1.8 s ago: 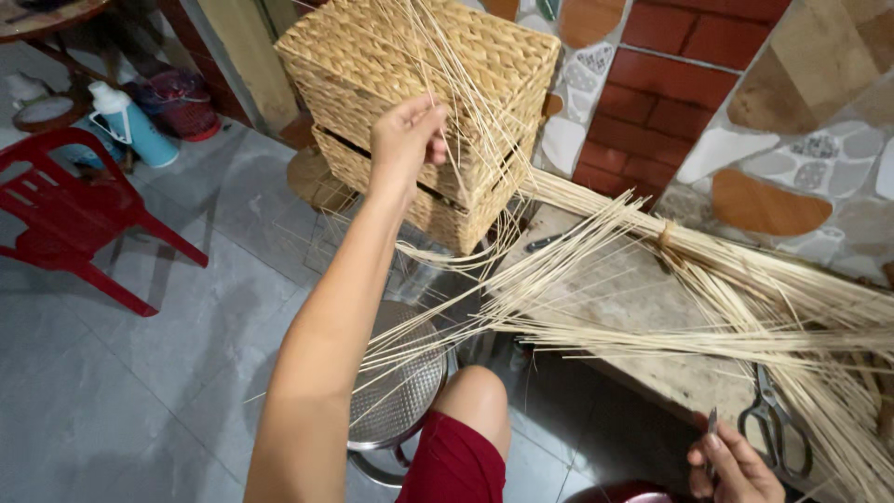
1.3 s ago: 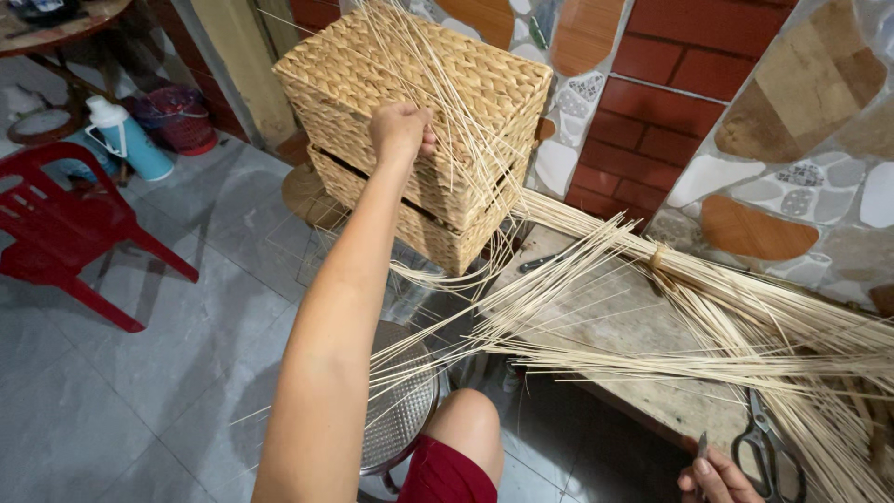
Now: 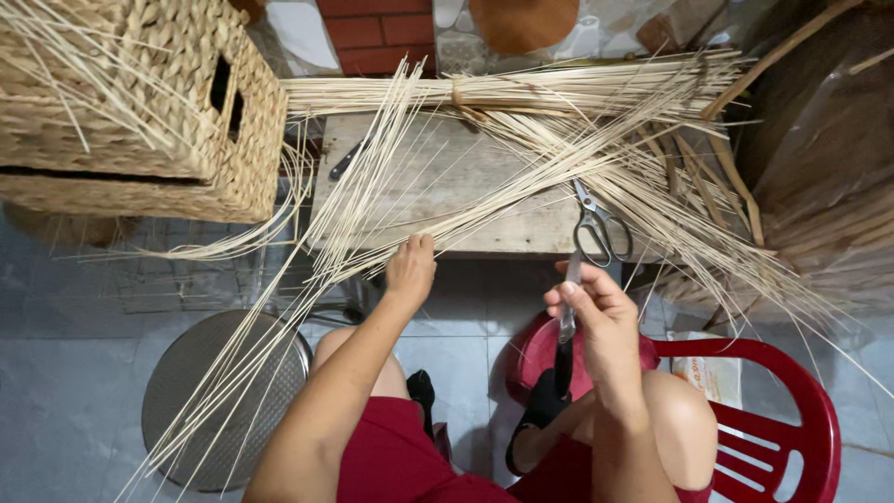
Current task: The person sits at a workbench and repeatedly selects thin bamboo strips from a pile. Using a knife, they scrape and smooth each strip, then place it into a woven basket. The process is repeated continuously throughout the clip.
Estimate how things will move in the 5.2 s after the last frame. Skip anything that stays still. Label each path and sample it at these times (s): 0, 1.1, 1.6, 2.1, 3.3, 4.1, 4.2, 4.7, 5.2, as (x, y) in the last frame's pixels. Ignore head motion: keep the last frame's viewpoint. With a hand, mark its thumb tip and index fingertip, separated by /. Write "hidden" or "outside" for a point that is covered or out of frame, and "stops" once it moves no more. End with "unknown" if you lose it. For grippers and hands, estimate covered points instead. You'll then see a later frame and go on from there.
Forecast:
black-handled knife: (567, 324) (533, 343) (509, 348) (515, 336) (499, 358) (500, 358) (499, 360) stops
thin bamboo strip: hidden (483, 211) (410, 317) (402, 325) (295, 312) hidden hidden hidden hidden
thin bamboo strip: hidden hidden hidden hidden hidden hidden hidden (341, 274) (363, 285)
left hand: (434, 263)/(426, 247) (354, 269)/(362, 259) (308, 369)/(319, 359) (241, 415)/(253, 402) (288, 323)/(293, 313) (288, 324)/(297, 314) (287, 328)/(290, 316) (277, 336)/(279, 323) (333, 329)/(333, 316)
right hand: (568, 283)/(562, 266) (515, 297)/(506, 276) (491, 298)/(477, 272) (511, 279)/(499, 264) (471, 314)/(461, 298) (475, 316)/(463, 299) (474, 316)/(463, 301) (470, 317)/(459, 303) (466, 321)/(457, 309)

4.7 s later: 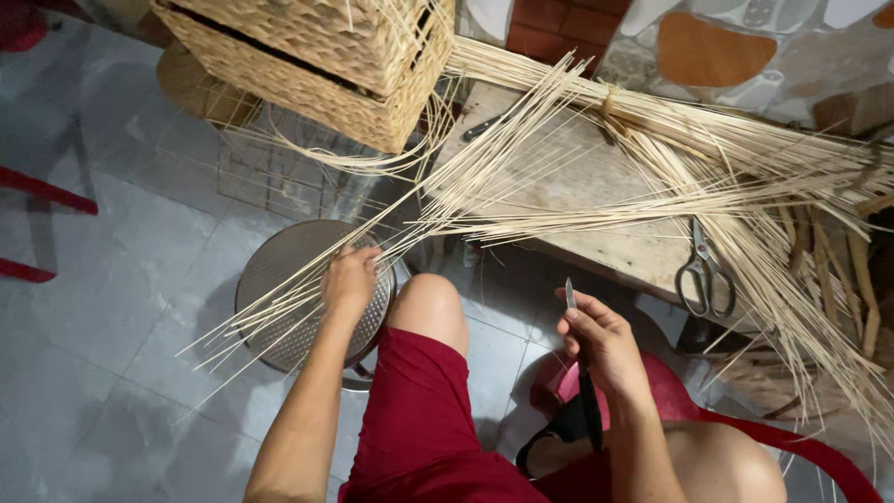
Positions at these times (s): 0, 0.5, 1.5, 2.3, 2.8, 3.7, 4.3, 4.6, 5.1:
black-handled knife: (583, 361) (580, 359) (606, 361) (677, 369) (652, 360) (704, 375) (625, 360) (591, 360) (627, 363)
thin bamboo strip: (447, 228) (480, 244) (564, 314) (477, 312) (524, 322) (463, 307) (576, 313) (555, 318) (562, 316)
left hand: (372, 263)/(377, 251) (440, 274)/(443, 262) (527, 324)/(532, 319) (457, 320)/(465, 310) (475, 331)/(486, 324) (413, 320)/(424, 310) (526, 334)/(532, 330) stops
right hand: (571, 311)/(561, 294) (568, 313)/(559, 299) (594, 317)/(587, 303) (689, 312)/(704, 273) (652, 309)/(648, 290) (759, 318)/(784, 292) (618, 318)/(611, 295) (574, 325)/(566, 304) (619, 327)/(620, 293)

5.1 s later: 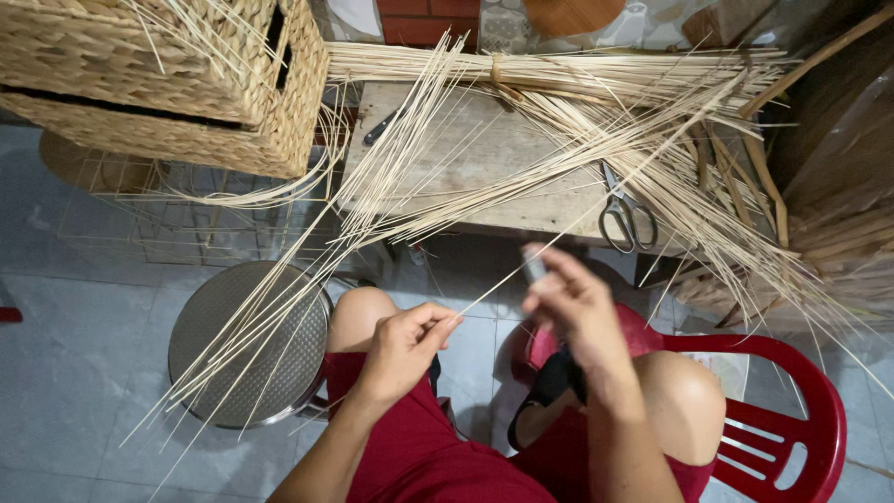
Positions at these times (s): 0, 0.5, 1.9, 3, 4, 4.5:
black-handled knife: (556, 321) (518, 333) (546, 325) (561, 319) (548, 317) (547, 317)
thin bamboo strip: (486, 293) (476, 300) (508, 284) (488, 304) (487, 292) (490, 292)
left hand: (453, 322)/(458, 317) (457, 320)/(459, 318) (468, 312)/(469, 312) (450, 332)/(454, 331) (457, 318)/(458, 317) (463, 316)/(463, 315)
right hand: (541, 289)/(535, 256) (498, 307)/(489, 287) (529, 294)/(520, 265) (544, 273)/(535, 263) (531, 272)/(523, 253) (531, 271)/(524, 256)

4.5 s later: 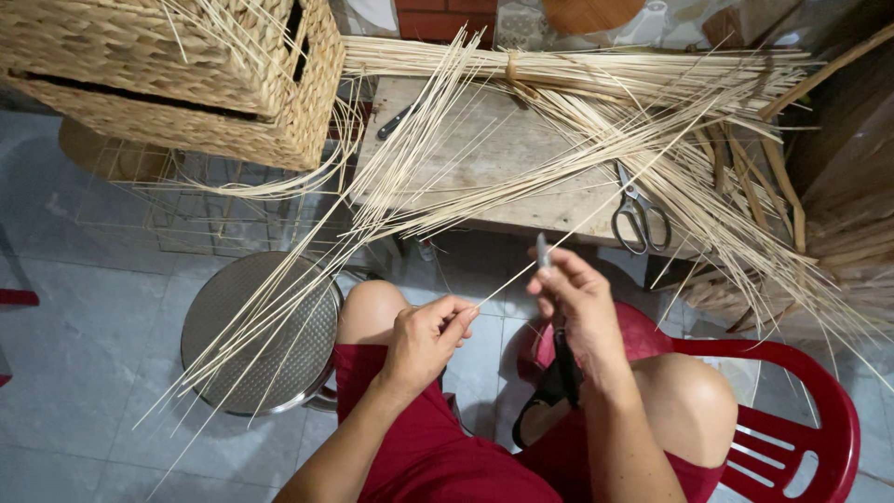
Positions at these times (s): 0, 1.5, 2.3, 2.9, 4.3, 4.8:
black-handled knife: (557, 316) (538, 326) (576, 316) (579, 366) hidden hidden
thin bamboo strip: (500, 289) (474, 310) (479, 293) (172, 150) outside outside
left hand: (473, 313)/(473, 311) (448, 336)/(451, 343) (399, 352)/(408, 351) (214, 242)/(209, 206) outside outside
right hand: (543, 269)/(535, 254) (518, 285)/(507, 272) (579, 255)/(576, 237) (583, 302)/(572, 277) unknown

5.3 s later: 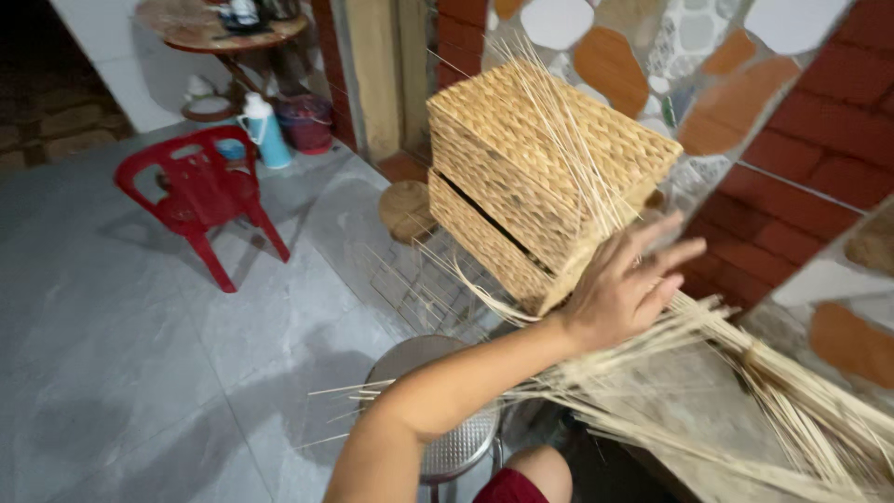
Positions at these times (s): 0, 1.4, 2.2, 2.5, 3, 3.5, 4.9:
thin bamboo strip: hidden hidden (744, 367) (756, 350) (764, 420) outside outside
left hand: (677, 282)/(694, 241) (619, 384)/(617, 378) (666, 377)/(673, 372) (691, 368)/(703, 365) (660, 444)/(660, 453) outside outside

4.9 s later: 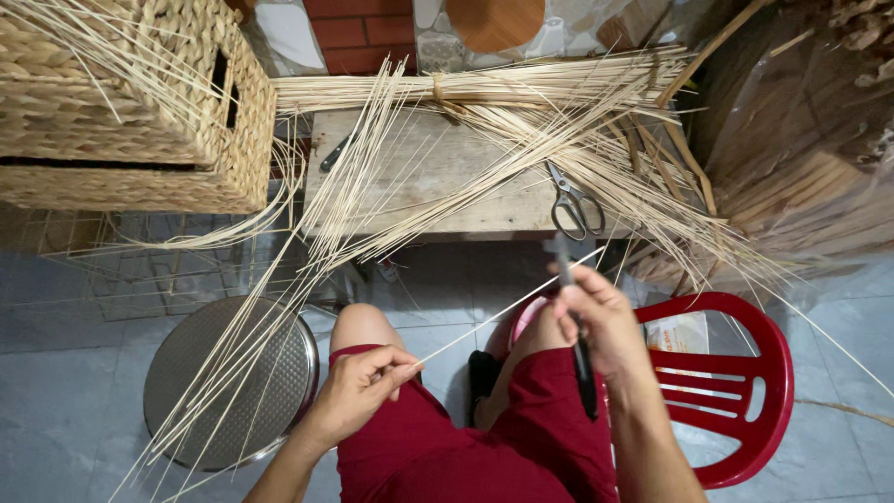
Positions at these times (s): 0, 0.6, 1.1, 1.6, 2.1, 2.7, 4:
black-handled knife: (576, 324) (512, 357) (607, 306) (514, 354) (545, 328) (602, 301) (595, 310)
thin bamboo strip: (426, 358) (441, 343) (414, 354) (446, 340) (432, 350) (416, 348) (408, 369)
left hand: (411, 369)/(418, 366) (431, 352)/(435, 353) (409, 359)/(418, 362) (434, 346)/(444, 349) (422, 355)/(431, 361) (406, 353)/(416, 359) (392, 376)/(404, 379)
right hand: (566, 289)/(555, 271) (500, 333)/(487, 302) (603, 261)/(598, 240) (496, 333)/(482, 306) (532, 299)/(520, 277) (599, 258)/(598, 234) (596, 266)/(590, 243)

